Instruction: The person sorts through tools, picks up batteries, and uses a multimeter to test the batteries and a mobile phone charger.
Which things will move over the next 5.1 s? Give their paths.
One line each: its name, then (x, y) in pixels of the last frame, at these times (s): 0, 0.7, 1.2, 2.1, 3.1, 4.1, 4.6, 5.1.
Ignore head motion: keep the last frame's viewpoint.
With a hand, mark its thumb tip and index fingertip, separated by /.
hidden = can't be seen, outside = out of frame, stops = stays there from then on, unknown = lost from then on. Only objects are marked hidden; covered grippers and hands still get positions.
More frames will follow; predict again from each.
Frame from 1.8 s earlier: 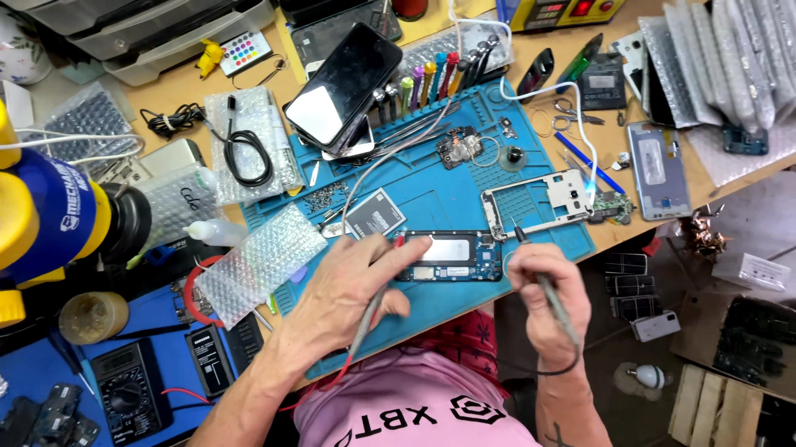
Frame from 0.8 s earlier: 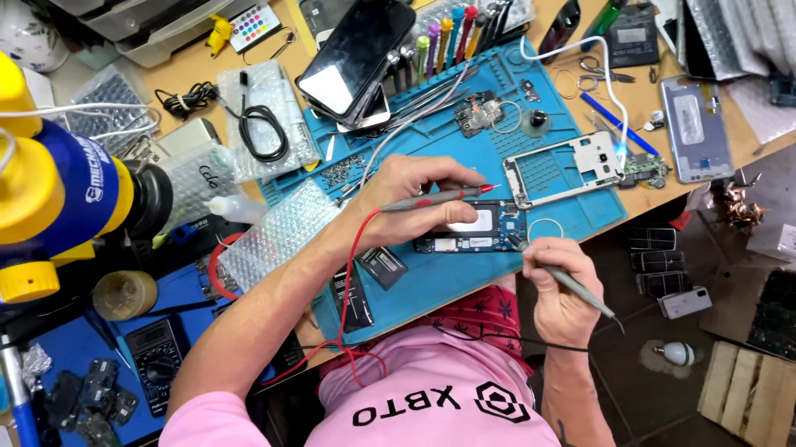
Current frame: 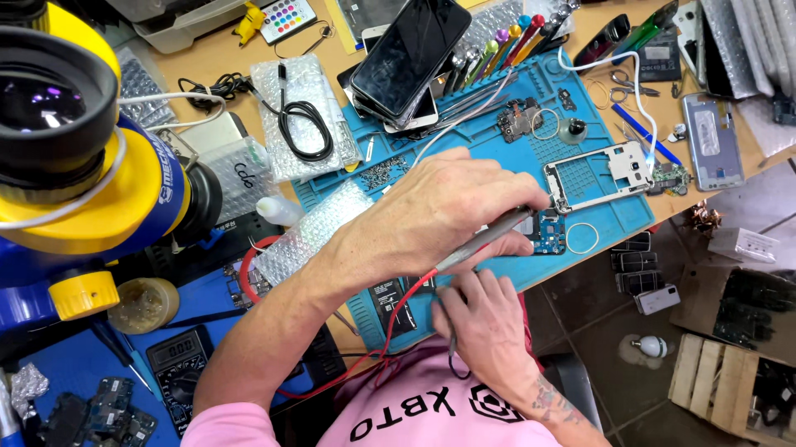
grey multimeter probe with red lead: (485, 237) (504, 217) (503, 224) stops
grey multimeter probe with black lead: (446, 318) (616, 253) (610, 260) (594, 256) stops
left hand: (532, 251)/(538, 211) (534, 228)/(541, 224) (535, 231)/(529, 232) (520, 234)/(519, 236) stops
right hand: (435, 296)/(445, 292) (600, 256)/(591, 243) (584, 254)/(576, 248) (579, 255)/(581, 241) stops

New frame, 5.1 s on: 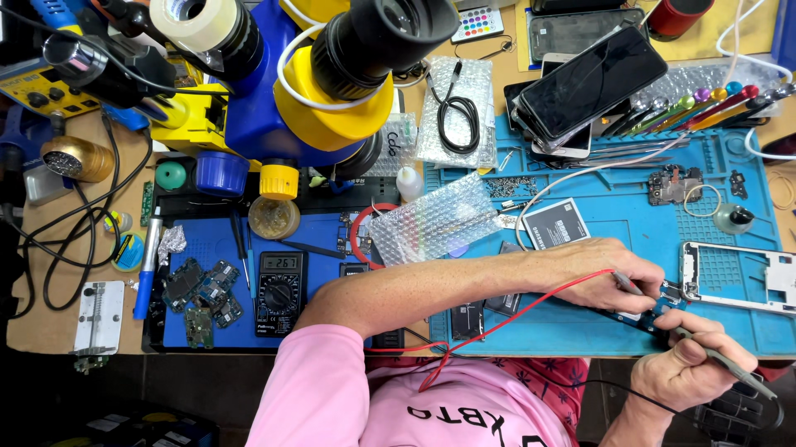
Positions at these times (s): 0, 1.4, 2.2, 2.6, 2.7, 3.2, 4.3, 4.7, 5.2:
grey multimeter probe with red lead: (632, 286) (631, 287) (631, 287) (631, 287) (631, 287) (632, 286) (466, 328) (458, 314) (453, 313)
grey multimeter probe with black lead: (724, 361) (723, 362) (723, 362) (722, 362) (722, 362) (723, 362) (510, 367) (464, 325) (464, 325)
left hand: (645, 303)/(643, 305) (645, 304)/(644, 307) (646, 304)/(642, 307) (646, 305)/(644, 307) (647, 305)/(644, 307) (646, 304)/(643, 307) (461, 317)/(474, 318) (463, 316)/(472, 281) (537, 264)/(540, 269)
right hand: (707, 349)/(707, 340) (705, 349)/(706, 341) (704, 347)/(706, 341) (705, 347)/(705, 341) (705, 348)/(706, 340) (706, 347)/(706, 341) (506, 355)/(494, 334) (491, 324)/(465, 301) (589, 312)/(606, 290)

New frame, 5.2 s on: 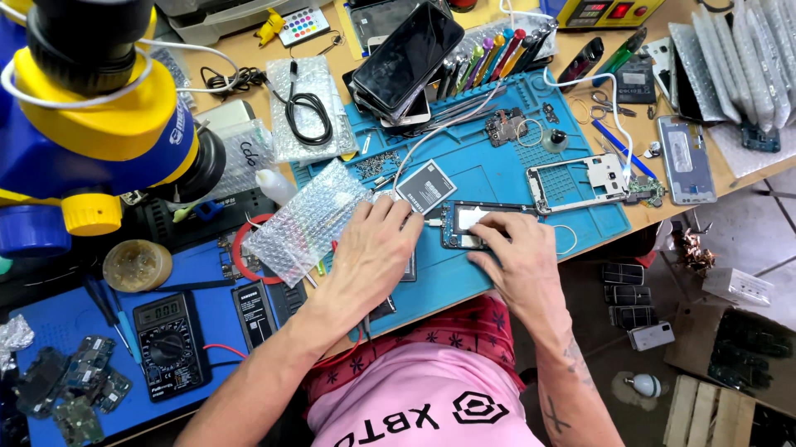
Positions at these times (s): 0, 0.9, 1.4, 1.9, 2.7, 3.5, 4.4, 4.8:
opened phone with blue circuit board: (490, 227) (490, 223) (471, 232) (490, 215) (539, 206) (521, 213) (498, 216) (499, 217)
white charging cable: (429, 134) (429, 134) (395, 144) stops
left hand: (407, 224)/(411, 228) (420, 210)/(417, 220) (350, 298)/(351, 305) outside outside outside outside outside
right hand: (465, 252)/(472, 229) (466, 243)/(472, 237) (463, 246)/(466, 236) (466, 239)/(480, 209) (524, 231)/(534, 203) (505, 234)/(520, 209) (484, 233)/(498, 210) (484, 234)/(499, 210)

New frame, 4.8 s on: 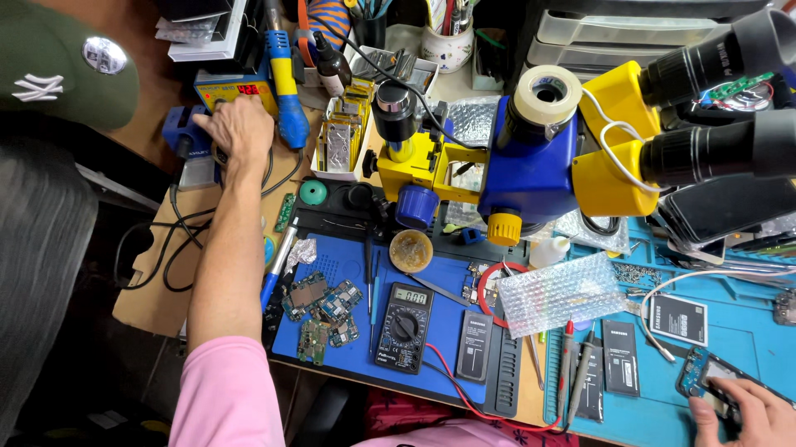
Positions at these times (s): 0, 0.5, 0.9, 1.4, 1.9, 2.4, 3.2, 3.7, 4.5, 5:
opened phone with blue circuit board: (728, 387) (726, 388) (727, 388) (726, 388) (725, 388) (726, 387) (723, 385) (722, 386) (757, 401) (747, 404)
left hand: (254, 98)/(254, 121) (251, 97)/(254, 120) (259, 100)/(249, 110) (258, 102)/(248, 110) (257, 99)/(250, 112) (257, 102)/(249, 111) (257, 102)/(247, 111) (257, 103)/(243, 109) (663, 405)/(661, 383) (696, 384)/(684, 371)
right hand: (695, 393)/(725, 379) (691, 394)/(721, 378) (693, 395)/(722, 375) (694, 393)/(720, 375) (692, 394)/(719, 375) (692, 393)/(719, 377) (683, 389)/(707, 374) (677, 388)/(703, 373) (722, 404)/(732, 397) (745, 436)/(789, 400)

